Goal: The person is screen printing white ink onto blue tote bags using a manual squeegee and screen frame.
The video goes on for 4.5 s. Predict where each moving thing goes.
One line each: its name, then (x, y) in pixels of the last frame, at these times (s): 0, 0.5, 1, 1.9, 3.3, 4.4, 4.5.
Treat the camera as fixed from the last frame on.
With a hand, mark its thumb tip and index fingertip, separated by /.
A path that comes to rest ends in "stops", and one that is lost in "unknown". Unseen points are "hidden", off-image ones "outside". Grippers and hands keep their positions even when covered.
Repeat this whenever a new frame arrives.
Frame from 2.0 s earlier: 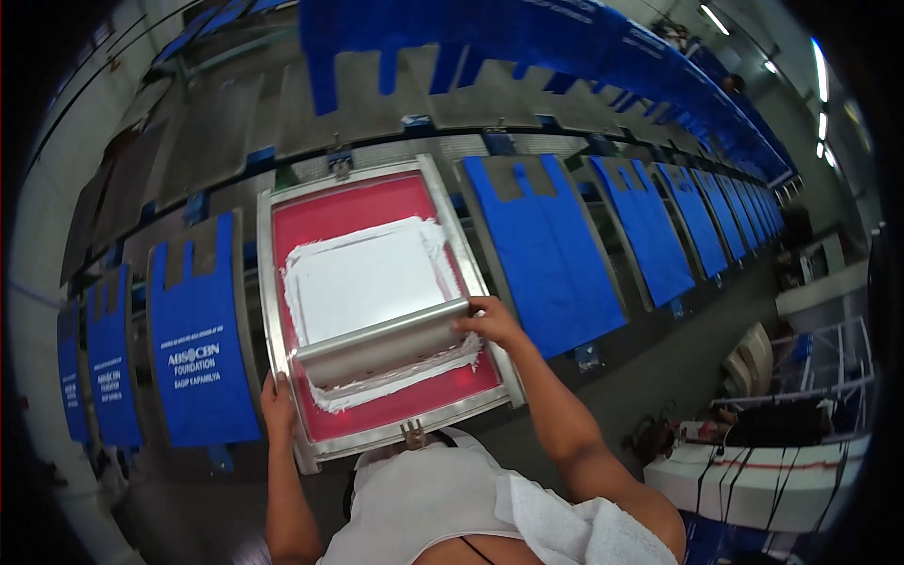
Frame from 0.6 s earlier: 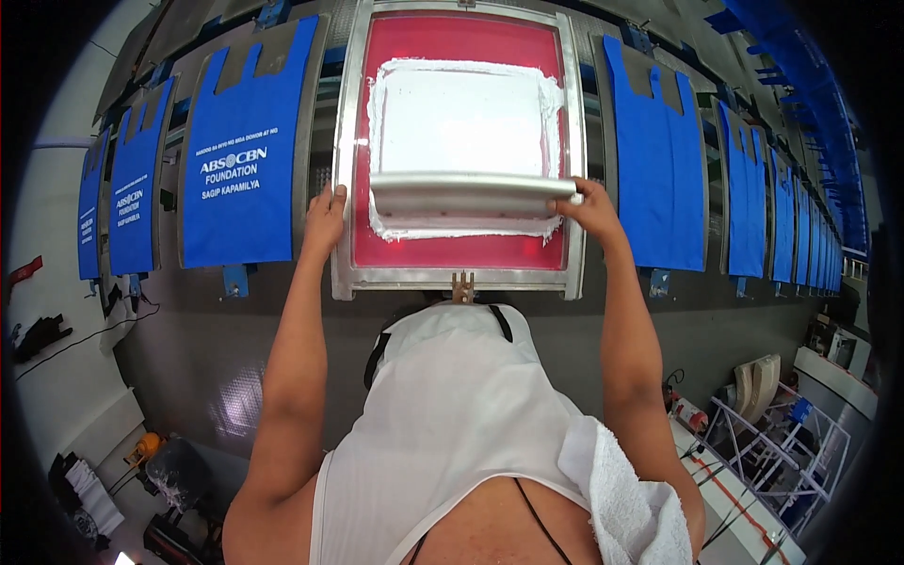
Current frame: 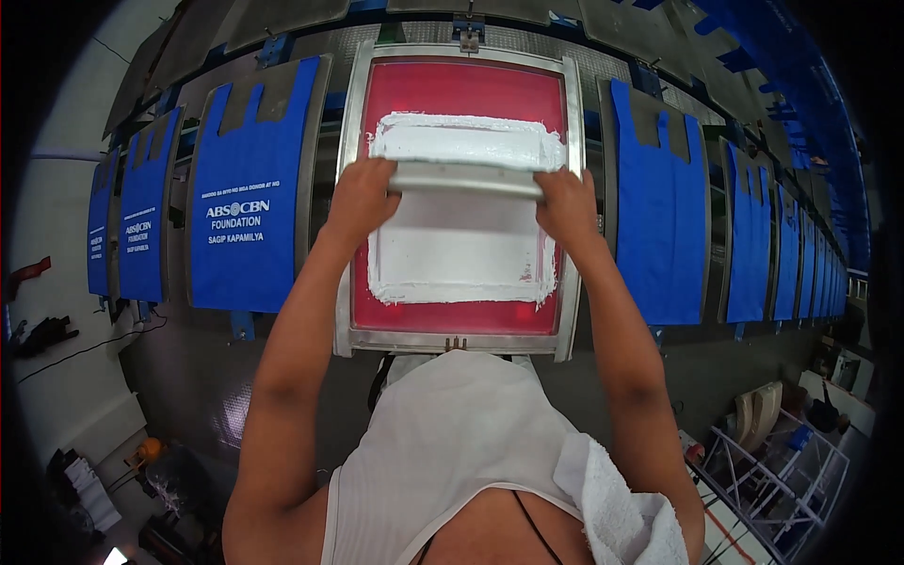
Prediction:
metal-handled squeegee: (465, 178) (464, 308) (462, 318) (463, 315) (453, 104) (459, 328) (461, 328)
left hand: (389, 196)/(395, 172) (394, 322)/(398, 298) (403, 339)/(404, 322) (400, 323)/(408, 300) (403, 137)/(389, 114) (464, 365)/(458, 387) (463, 361)/(456, 384)
right hand: (550, 205)/(540, 184) (543, 318)/(532, 295) (525, 337)/(517, 316) (523, 324)/(515, 308) (535, 115)/(518, 99) (503, 336)/(489, 322) (502, 342)/(492, 327)

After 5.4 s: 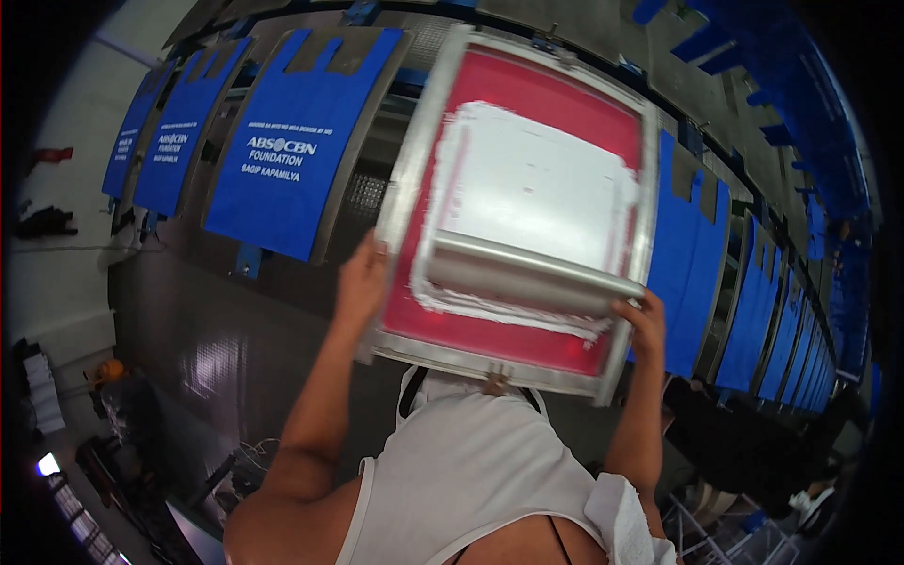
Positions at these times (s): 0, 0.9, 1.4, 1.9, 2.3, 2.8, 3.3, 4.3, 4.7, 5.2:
aluminum screen printing frame with red mesh: (525, 209) (666, 282) stops
metal-handled squeegee: (534, 275) (672, 338) (675, 329) (664, 327) (674, 371) (690, 277) (668, 373) (678, 331) (679, 341) (699, 255)
left hand: (387, 244)/(379, 231) (603, 311)/(589, 296) (605, 307)/(589, 294) (596, 301)/(581, 288) (655, 367)/(660, 349) (660, 280)/(672, 266) (634, 380)/(643, 368) (646, 334)/(658, 322) (648, 336)/(654, 317) (674, 247)/(675, 233)
right hand: (616, 304)/(621, 288) (713, 360)/(717, 349) (714, 352)/(716, 341) (705, 351)/(708, 340) (701, 382)/(702, 369) (708, 302)/(708, 291) (690, 394)/(691, 379) (699, 355)/(699, 339) (708, 355)/(704, 338) (721, 279)/(717, 265)

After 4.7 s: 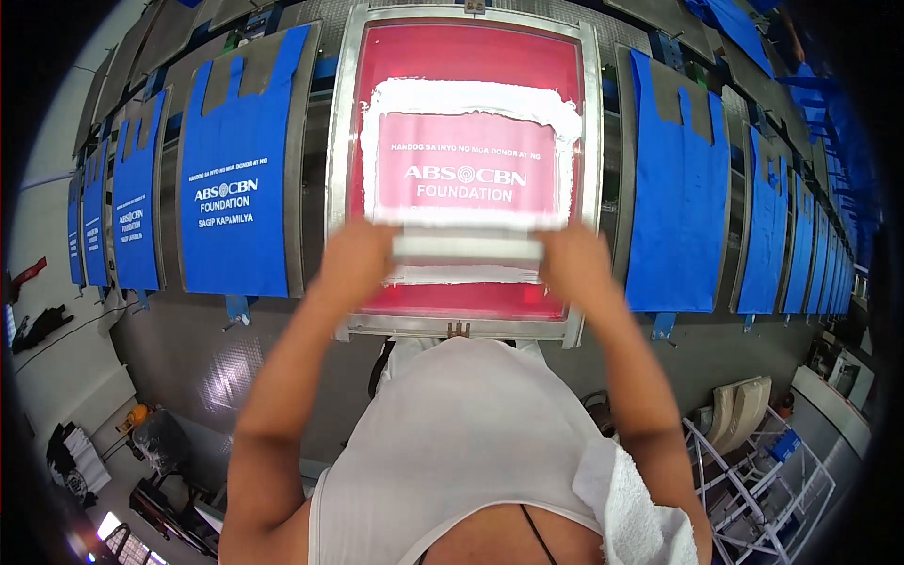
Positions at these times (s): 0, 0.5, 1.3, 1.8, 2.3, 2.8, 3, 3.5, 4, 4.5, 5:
aluminum screen printing frame with red mesh: (465, 169) (465, 169) (461, 175) (466, 166) (465, 169) (480, 181) (583, 189) (679, 219) (672, 213) stops
metal-handled squeegee: (466, 247) (471, 114) (439, 74) (467, 294) (471, 279) (488, 253) (597, 273) (694, 281) (689, 262) (685, 264) (699, 300)
left hand: (395, 255)/(398, 227) (407, 126)/(404, 108) (465, 353)/(465, 363) (466, 355)/(459, 374) (451, 344)/(440, 354) (319, 255)/(311, 242) (435, 260)/(422, 244) (606, 276)/(587, 259) (603, 256)/(581, 242) (603, 255)/(582, 241) (670, 310)/(671, 289)
right hand: (552, 255)/(536, 230) (543, 131)/(532, 115) (516, 82)/(495, 64) (517, 303)/(496, 280) (558, 291)/(564, 269) (578, 268)/(578, 252) (667, 291)/(670, 273) (736, 294)/(736, 282) (732, 276)/(731, 264) (729, 279)/(729, 266) (726, 307)/(726, 294)

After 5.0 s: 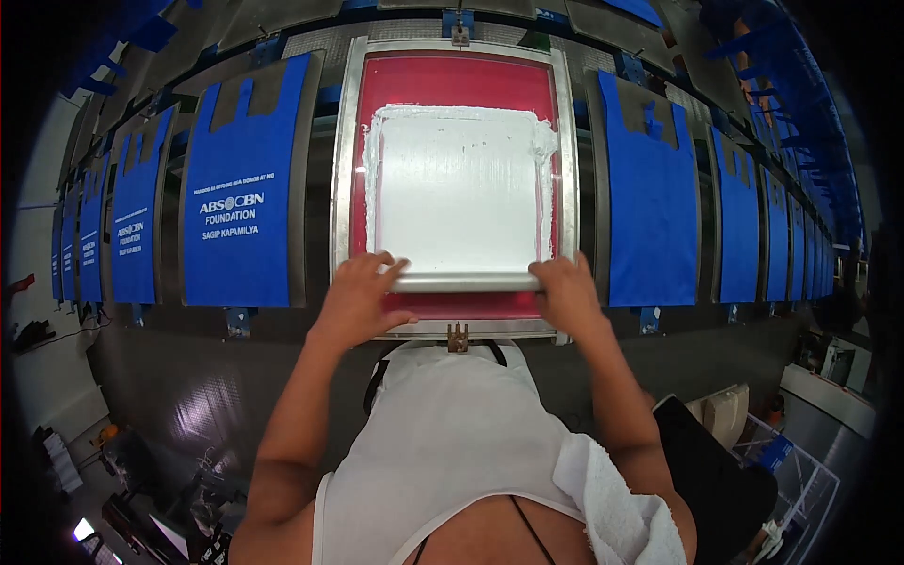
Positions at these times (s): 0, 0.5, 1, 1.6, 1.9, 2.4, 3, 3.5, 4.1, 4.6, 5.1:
metal-handled squeegee: (465, 282) (462, 154) (470, 302) (462, 156) (463, 230) (460, 144) (461, 221) (454, 96) (448, 98) (462, 306) (469, 263)
left hand: (393, 296)/(387, 270) (400, 172)/(404, 149) (406, 319)/(408, 300) (402, 170)/(403, 156) (394, 241)/(395, 219) (406, 155)/(401, 143) (395, 237)/(401, 221) (409, 129)/(392, 107) (464, 358)/(461, 373) (467, 355)/(462, 375) (446, 346)/(435, 360)
right hand: (547, 292)/(542, 274) (531, 176)/(523, 159) (540, 311)/(531, 295) (528, 169)/(523, 159) (545, 237)/(529, 216) (530, 158)/(516, 141) (534, 239)/(520, 218) (543, 110)/(524, 95) (498, 101)/(480, 84) (511, 313)/(494, 298) (549, 273)/(552, 252)

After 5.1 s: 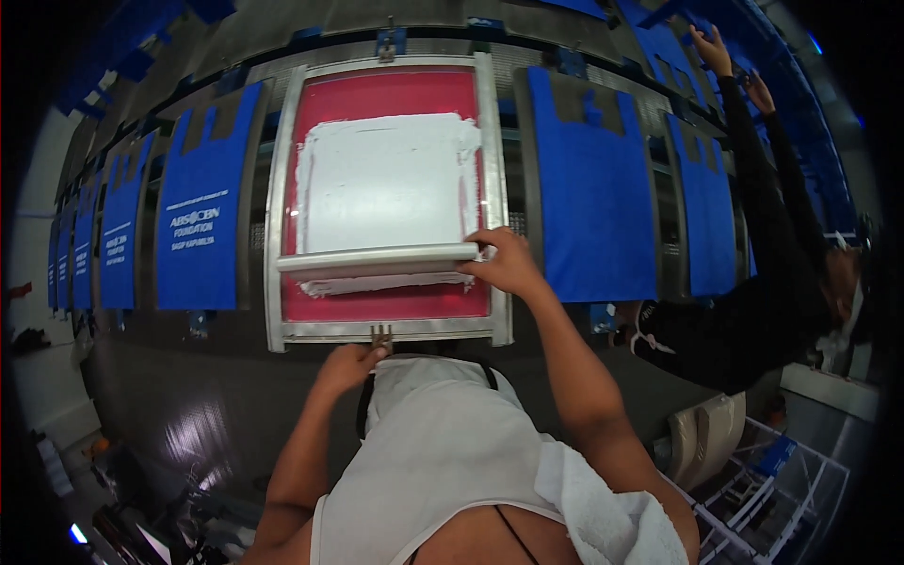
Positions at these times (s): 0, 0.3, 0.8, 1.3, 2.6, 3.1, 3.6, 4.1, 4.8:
aluminum screen printing frame with red mesh: (386, 195) (386, 194) (543, 198) (583, 206) stops
metal-handled squeegee: (381, 260) (380, 240) (572, 256) (618, 243) (610, 247) (628, 275) (610, 214) (620, 297) (619, 256)
left hand: (373, 346)/(366, 361) (261, 252)/(262, 251) (431, 257)/(421, 244) (516, 249)/(499, 239) (518, 246)/(490, 237) (587, 276)/(589, 267) (568, 227)/(575, 207) (579, 317)/(583, 299) (576, 263)/(575, 245)
right hand: (465, 266)/(468, 245) (456, 243)/(459, 228) (639, 265)/(640, 250) (673, 251)/(672, 239) (666, 257)/(664, 247) (671, 285)/(664, 270) (649, 226)/(643, 216) (662, 309)/(653, 294) (664, 259)/(656, 248)

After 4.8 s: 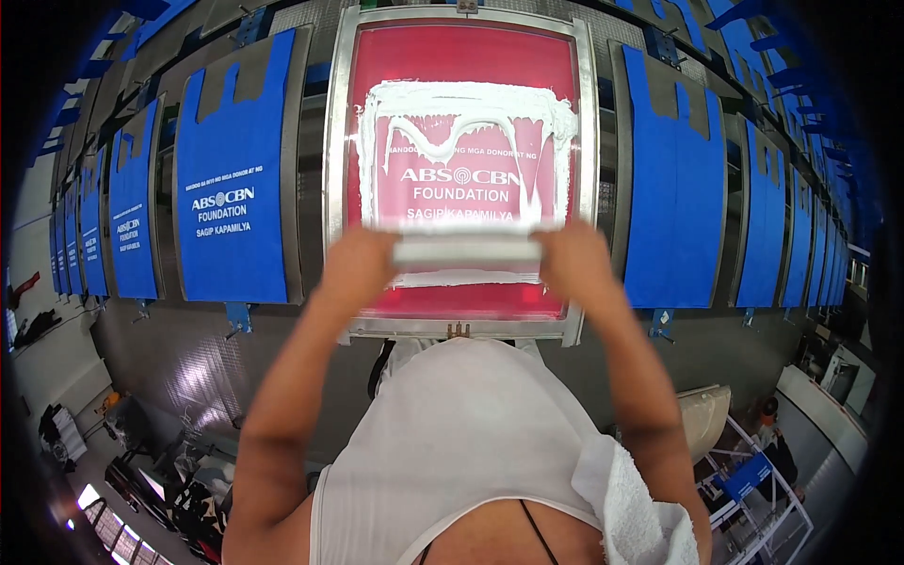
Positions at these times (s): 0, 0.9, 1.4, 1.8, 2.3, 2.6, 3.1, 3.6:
metal-handled squeegee: (465, 250) (465, 307) (464, 101) (451, 82) (448, 75) (457, 228) (467, 289) (472, 246)
left hand: (395, 260)/(396, 238) (392, 310)/(401, 291) (403, 112)/(393, 96) (436, 328)/(422, 333) (466, 364)/(463, 377) (467, 364)/(462, 381) (463, 340)/(454, 361) (317, 242)/(310, 231)
right hand: (551, 255)/(540, 238) (539, 313)/(525, 294) (544, 114)/(527, 96) (538, 85)/(518, 66) (506, 84)/(484, 60) (523, 244)/(498, 211) (552, 303)/(551, 276) (549, 255)/(551, 235)

